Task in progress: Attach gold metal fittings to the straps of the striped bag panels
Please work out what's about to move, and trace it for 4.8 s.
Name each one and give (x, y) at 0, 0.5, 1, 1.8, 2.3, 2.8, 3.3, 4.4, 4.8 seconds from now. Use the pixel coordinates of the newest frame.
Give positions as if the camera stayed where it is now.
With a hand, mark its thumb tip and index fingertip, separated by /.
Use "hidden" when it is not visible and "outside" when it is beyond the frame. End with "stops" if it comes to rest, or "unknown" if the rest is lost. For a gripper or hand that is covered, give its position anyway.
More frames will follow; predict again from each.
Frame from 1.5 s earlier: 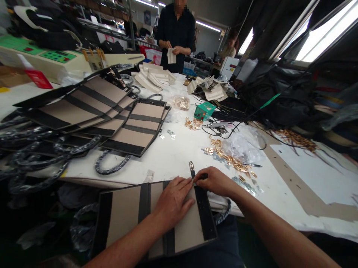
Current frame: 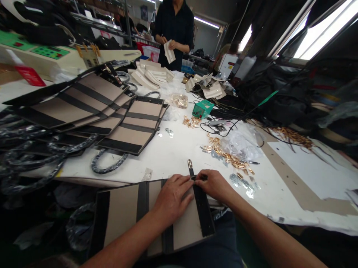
striped bag panel with handles: (154, 217) (156, 217) (156, 214) (157, 213) (157, 213) (156, 214) (155, 210) (155, 215) (152, 216)
wooden-handled tool with dark blade: (202, 178) (204, 177) (211, 186) (208, 201) (211, 201) (210, 206) (243, 184) (237, 193) (221, 203)
square metal backing plate: hidden hidden hidden hidden hidden hidden hidden (226, 190) (209, 198)
left hand: (191, 195)/(196, 182) (193, 185)/(193, 186) (194, 184)/(198, 184) (197, 193)/(197, 184) (197, 192)/(197, 184) (197, 192)/(197, 184) (196, 191)/(197, 183) (197, 195)/(197, 185) (198, 194)/(197, 185)
right hand: (197, 181)/(196, 182) (203, 182)/(197, 182) (204, 187)/(202, 189) (203, 199)/(201, 201) (203, 198)/(202, 202) (205, 203)/(201, 201) (235, 182)/(232, 180) (229, 190)/(227, 191) (213, 200)/(210, 195)

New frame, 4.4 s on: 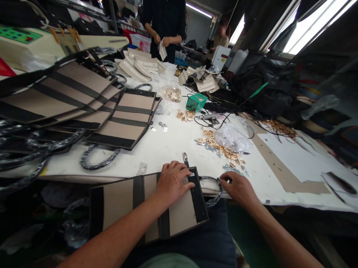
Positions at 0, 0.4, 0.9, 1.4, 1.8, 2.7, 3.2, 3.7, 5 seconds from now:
striped bag panel with handles: (150, 208) (148, 209) (149, 209) (149, 209) (150, 208) (153, 206) (153, 215) (152, 213) (155, 214)
wooden-handled tool with dark blade: (228, 181) (213, 191) (204, 193) (203, 193) (223, 189) (206, 169) (211, 170) (199, 168) (202, 166)
square metal backing plate: (219, 179) (203, 188) (192, 193) (193, 193) (194, 194) (195, 193) (194, 194) (194, 191) (197, 190)
left hand: (192, 185)/(191, 177) (192, 185)/(191, 176) (192, 185)/(191, 176) (192, 185)/(191, 176) (190, 179)/(192, 176) (186, 175)/(186, 169) (187, 174)/(180, 176) (187, 174)/(179, 175) (185, 171)/(180, 175)
right hand: (221, 179)/(219, 180) (206, 189)/(204, 185) (196, 192)/(192, 190) (195, 192)/(195, 192) (210, 174)/(210, 174) (200, 159)/(202, 174) (214, 156)/(212, 172) (201, 159)/(202, 174) (200, 158)/(202, 172)

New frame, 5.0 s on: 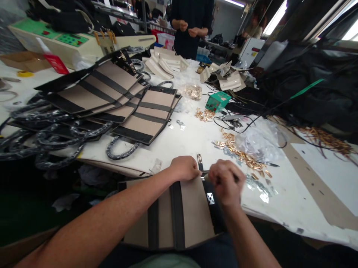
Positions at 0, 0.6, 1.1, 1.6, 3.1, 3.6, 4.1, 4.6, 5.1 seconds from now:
wooden-handled tool with dark blade: (220, 176) (216, 177) (221, 183) (234, 199) (232, 195) (231, 198) (213, 224) (243, 206) (256, 240)
left hand: (200, 175)/(193, 178) (199, 178)/(197, 173) (199, 250)/(208, 205) (202, 252)/(211, 207) (201, 251)/(213, 207) (201, 250)/(213, 207) (204, 240)/(215, 210) (200, 252)/(210, 211) (200, 250)/(210, 211)
right hand: (219, 166)/(220, 182) (214, 166)/(215, 179) (221, 167)/(222, 183) (235, 184)/(236, 198) (246, 182)/(245, 192) (232, 185)/(232, 200) (201, 213)/(204, 224) (239, 197)/(238, 215) (244, 219)/(245, 239)

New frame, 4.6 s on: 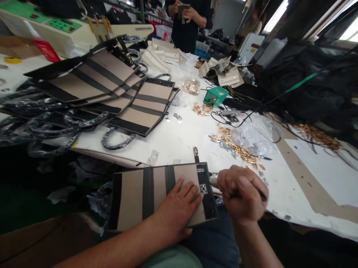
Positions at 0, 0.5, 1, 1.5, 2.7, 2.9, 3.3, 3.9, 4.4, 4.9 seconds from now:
striped bag panel with handles: (161, 197) (161, 199) (173, 216) hidden (217, 208) (219, 206) (219, 206) (217, 205) (218, 211) (219, 214)
wooden-handled tool with dark blade: (235, 188) (246, 220) (261, 243) outside (225, 178) (214, 181) (204, 177) (194, 173) (206, 184) (216, 176)
small rectangular metal backing plate: (200, 170) (201, 170) (204, 163) hidden (182, 202) (184, 202) (183, 202) (183, 205) (182, 207) (182, 203)
square metal backing plate: (204, 189) (204, 188) (216, 194) hidden (192, 184) (192, 183) (192, 184) (191, 186) (190, 187) (192, 184)
left hand: (193, 233)/(204, 196) (194, 231)/(204, 197) (198, 235)/(215, 206) unknown
right hand: (231, 180)/(230, 196) (236, 202)/(236, 220) (243, 229)/(233, 218) unknown

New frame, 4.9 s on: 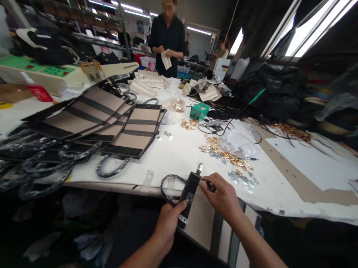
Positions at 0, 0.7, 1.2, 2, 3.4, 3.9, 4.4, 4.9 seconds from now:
striped bag panel with handles: (218, 223) (222, 222) (219, 222) (216, 220) (218, 221) (218, 218) (217, 216) (217, 211)
wooden-handled tool with dark blade: (210, 185) (204, 181) (202, 180) (201, 181) (201, 185) (201, 183) (232, 166) (227, 159)
small rectangular metal backing plate: (183, 219) (187, 209) (184, 212) (183, 212) (184, 217) stops
square metal backing plate: (190, 198) (193, 190) (192, 193) (191, 192) (191, 197) stops
left hand: (189, 200)/(190, 203) (185, 194)/(185, 195) (192, 187)/(197, 178) (190, 185)/(197, 177) (188, 193)/(195, 178) (189, 191)/(197, 178) (188, 194)/(194, 177) (187, 194)/(195, 177)
right hand: (202, 184)/(202, 184) (202, 179)/(199, 178) (202, 181)/(199, 180) (202, 184)/(200, 186) (201, 186)/(198, 183) (200, 186)/(197, 184) (230, 165)/(227, 164) (226, 160)/(223, 158)

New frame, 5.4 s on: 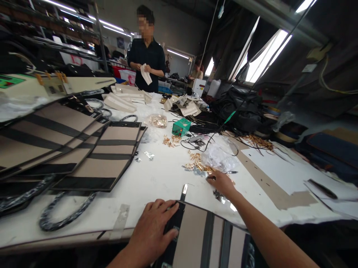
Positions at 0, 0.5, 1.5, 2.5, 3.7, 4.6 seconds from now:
striped bag panel with handles: (207, 244) (208, 245) (204, 259) (203, 265) (208, 264) (208, 255)
wooden-handled tool with dark blade: (212, 177) (214, 176) (188, 201) (191, 207) (187, 205) (196, 200)
small rectangular metal backing plate: hidden (208, 179) (178, 207) (180, 209) stops
left hand: (171, 232)/(180, 207) (171, 234)/(181, 207) (177, 236)/(180, 207) (177, 235)/(180, 206) (177, 208)/(176, 209) (180, 207)/(180, 207)
right hand: (210, 180)/(209, 178) (212, 179)/(210, 180) (181, 211)/(178, 212) (185, 209)/(182, 210) (187, 209)/(184, 209) (205, 185)/(203, 196)

